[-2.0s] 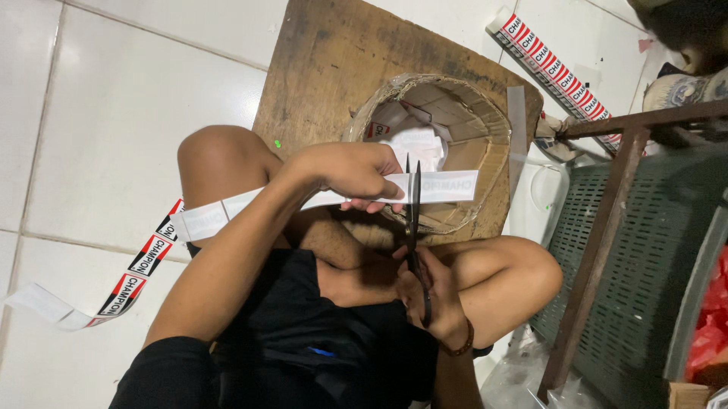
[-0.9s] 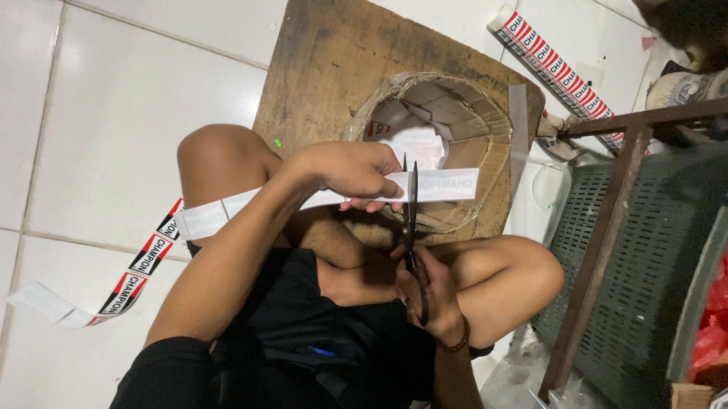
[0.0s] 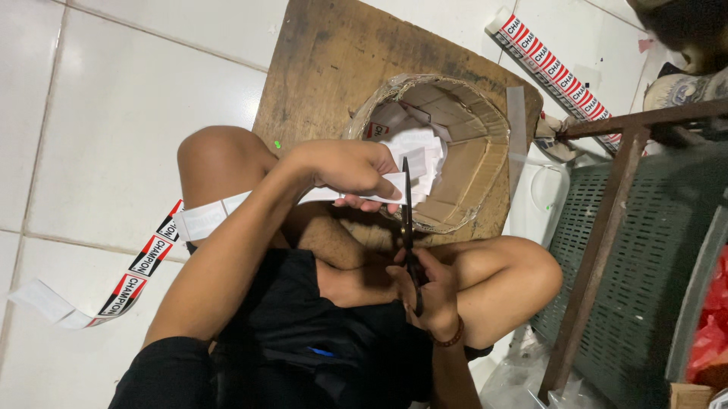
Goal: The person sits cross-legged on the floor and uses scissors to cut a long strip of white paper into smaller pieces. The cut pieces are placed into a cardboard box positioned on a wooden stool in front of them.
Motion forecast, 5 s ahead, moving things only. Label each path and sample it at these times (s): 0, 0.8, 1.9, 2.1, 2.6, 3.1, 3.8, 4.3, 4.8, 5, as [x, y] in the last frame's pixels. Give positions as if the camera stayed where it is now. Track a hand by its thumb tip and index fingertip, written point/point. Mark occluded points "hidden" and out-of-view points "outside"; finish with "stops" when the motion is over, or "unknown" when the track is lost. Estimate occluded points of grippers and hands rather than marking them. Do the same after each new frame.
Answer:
black scissors: [408, 236] [524, 174] [408, 236] [408, 235] [408, 235] [409, 234] [407, 235] [489, 193] [459, 247] [419, 254]
white-backed Champion label strip: [313, 195] [314, 213] [324, 198] [323, 199] [323, 200] [322, 199] [305, 200] [322, 227] [388, 180] [393, 179]
left hand: [396, 206]/[389, 222] [388, 225]/[377, 244] [398, 201]/[387, 219] [397, 200]/[388, 219] [394, 200]/[392, 218] [396, 201]/[391, 217] [394, 202]/[388, 219] [411, 258]/[384, 256] [391, 192]/[383, 199] [396, 193]/[384, 199]
right hand: [390, 270]/[399, 270] [465, 208]/[484, 203] [392, 271]/[385, 266] [393, 272]/[386, 265] [395, 273]/[387, 266] [392, 272]/[390, 270] [389, 274]/[394, 271] [431, 231]/[451, 227] [445, 302]/[437, 295] [400, 290]/[395, 274]

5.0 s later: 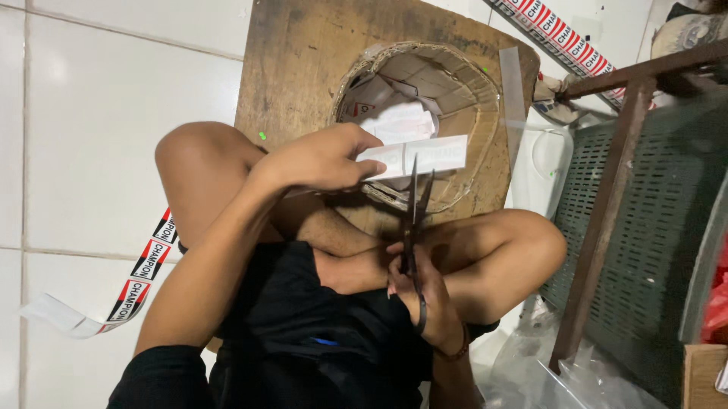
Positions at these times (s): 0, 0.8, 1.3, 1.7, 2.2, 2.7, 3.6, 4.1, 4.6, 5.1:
black scissors: [413, 236] [422, 245] [409, 214] [408, 209] [407, 212] [410, 212] [481, 161] [515, 152] [416, 240] [400, 221]
white-backed Champion label strip: [378, 161] [363, 153] [369, 154] [370, 155] [369, 157] [369, 155] [361, 199] [379, 185] [373, 168] [362, 175]
left hand: [382, 176]/[370, 183] [386, 162]/[385, 181] [387, 169]/[387, 187] [384, 171]/[383, 187] [383, 170]/[381, 187] [383, 170]/[380, 187] [400, 198]/[399, 217] [381, 190]/[365, 215] [382, 179]/[357, 203] [384, 182]/[359, 195]
right hand: [396, 275]/[390, 258] [411, 290]/[402, 284] [401, 256]/[394, 248] [394, 249]/[388, 243] [395, 249]/[389, 245] [394, 247]/[391, 249] [418, 209]/[440, 199] [463, 188]/[471, 189] [417, 268]/[393, 266] [396, 261]/[386, 256]

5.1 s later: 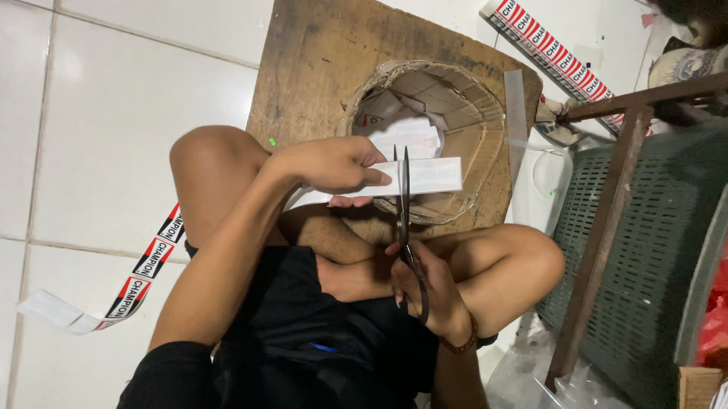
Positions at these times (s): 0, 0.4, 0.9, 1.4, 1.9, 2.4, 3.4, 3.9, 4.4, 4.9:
black scissors: [404, 229] [402, 229] [404, 229] [402, 229] [441, 212] [461, 167] [428, 218] [425, 219] [425, 220] [445, 208]
white-backed Champion label strip: [370, 183] [366, 183] [366, 183] [363, 186] [351, 188] [358, 209] [444, 166] [442, 168] [407, 170] hidden
left hand: [391, 191]/[366, 202] [391, 188]/[370, 202] [391, 188]/[380, 201] [390, 190]/[372, 201] [388, 189]/[373, 202] [402, 205]/[393, 227] [424, 182]/[397, 201] [415, 183]/[398, 198] [414, 184]/[399, 200] [387, 126]/[380, 101]
right hand: [399, 268]/[389, 263] [396, 266]/[388, 262] [394, 265]/[391, 265] [384, 268]/[390, 269] [408, 252]/[419, 247] [408, 210]/[434, 200] [416, 258]/[409, 252] [411, 257]/[406, 254] [407, 257]/[411, 257] [424, 249]/[427, 245]

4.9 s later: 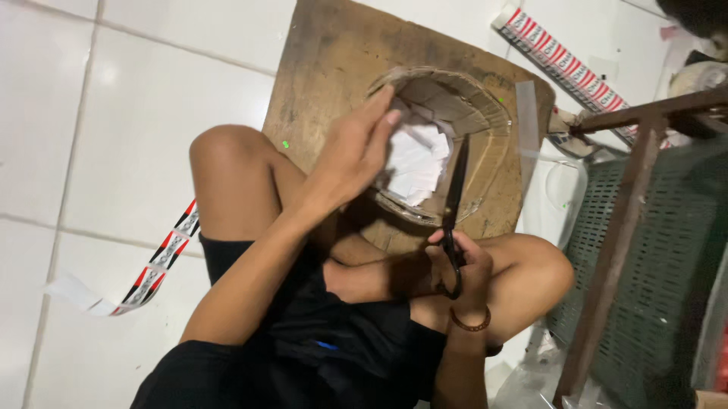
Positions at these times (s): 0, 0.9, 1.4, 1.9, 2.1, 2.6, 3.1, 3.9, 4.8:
black scissors: [452, 211] [386, 291] [414, 256] [446, 191] [445, 196] [442, 199] [439, 182] [445, 169] [525, 170]
white-backed Champion label strip: [157, 267] [174, 244] [131, 209] [277, 57] [323, 135] [331, 149] [359, 191] [367, 210] [390, 189]
left hand: [393, 126]/[388, 103] [190, 248]/[172, 243] [160, 239]/[155, 243] [258, 174]/[284, 106] [303, 177]/[344, 134] [340, 186]/[354, 159] [366, 253]/[413, 245] [355, 223]/[355, 202] [447, 232]/[450, 219]
right hand: [429, 251]/[433, 247] [397, 333]/[411, 305] [429, 288]/[429, 264] [427, 236]/[450, 211] [426, 241]/[451, 215] [423, 244]/[450, 217] [401, 233]/[418, 210] [402, 212]/[414, 192] [457, 205]/[468, 216]

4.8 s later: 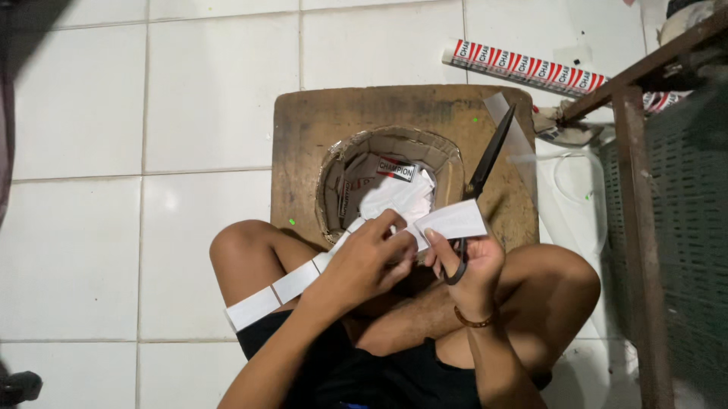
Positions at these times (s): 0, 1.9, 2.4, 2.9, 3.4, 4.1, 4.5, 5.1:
black scissors: [477, 187] [429, 268] [431, 268] [432, 266] [443, 265] [515, 168] [443, 298] [420, 271]
white-backed Champion label strip: [347, 244] [340, 255] [341, 257] [339, 258] [336, 257] [344, 255] [318, 253] [319, 260]
left hand: [413, 268]/[409, 255] [403, 237]/[401, 260] [406, 238]/[402, 260] [405, 240]/[398, 260] [402, 240]/[393, 262] [381, 249]/[381, 268] [384, 230]/[382, 248] [388, 239]/[389, 258]
right hand: [424, 238]/[440, 245] [423, 306]/[434, 316] [429, 310]/[423, 293] [431, 306]/[429, 306] [443, 306]/[443, 302] [467, 214]/[491, 203] [437, 333]/[432, 328] [414, 309]/[408, 301]

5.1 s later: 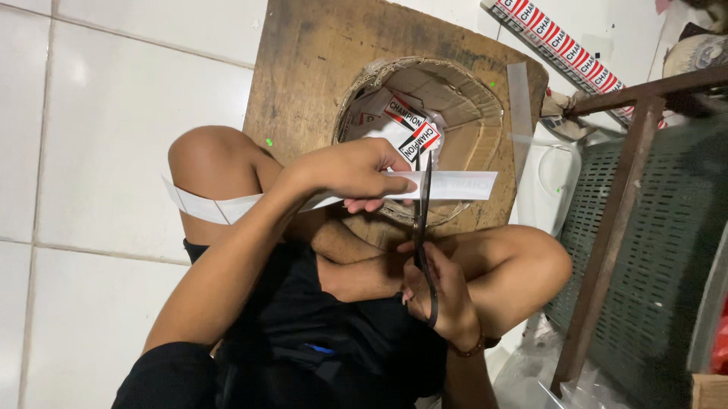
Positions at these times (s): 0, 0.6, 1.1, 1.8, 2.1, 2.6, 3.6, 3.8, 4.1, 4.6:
black scissors: [421, 233] [427, 233] [492, 167] [424, 248] [414, 244] [408, 230] [411, 227] [456, 206] [520, 190] [414, 251]
white-backed Champion label strip: [324, 200] [309, 203] [309, 205] [323, 198] [325, 210] [324, 211] [313, 216] [327, 228] [371, 226] [348, 171]
left hand: [411, 194]/[406, 215] [413, 195]/[405, 216] [389, 216]/[385, 232] [388, 166]/[368, 188] [392, 191]/[366, 205] [390, 194]/[368, 206] [392, 197]/[369, 212] [401, 226]/[384, 232] [386, 247]/[373, 261] [382, 183]/[368, 195]
right hand: [408, 270]/[399, 260] [408, 270]/[414, 270] [438, 202]/[459, 195] [410, 293]/[404, 282] [404, 290]/[395, 273] [397, 277]/[392, 266] [398, 269]/[403, 269] [421, 247]/[427, 242] [456, 224]/[476, 223] [387, 339]/[390, 264]

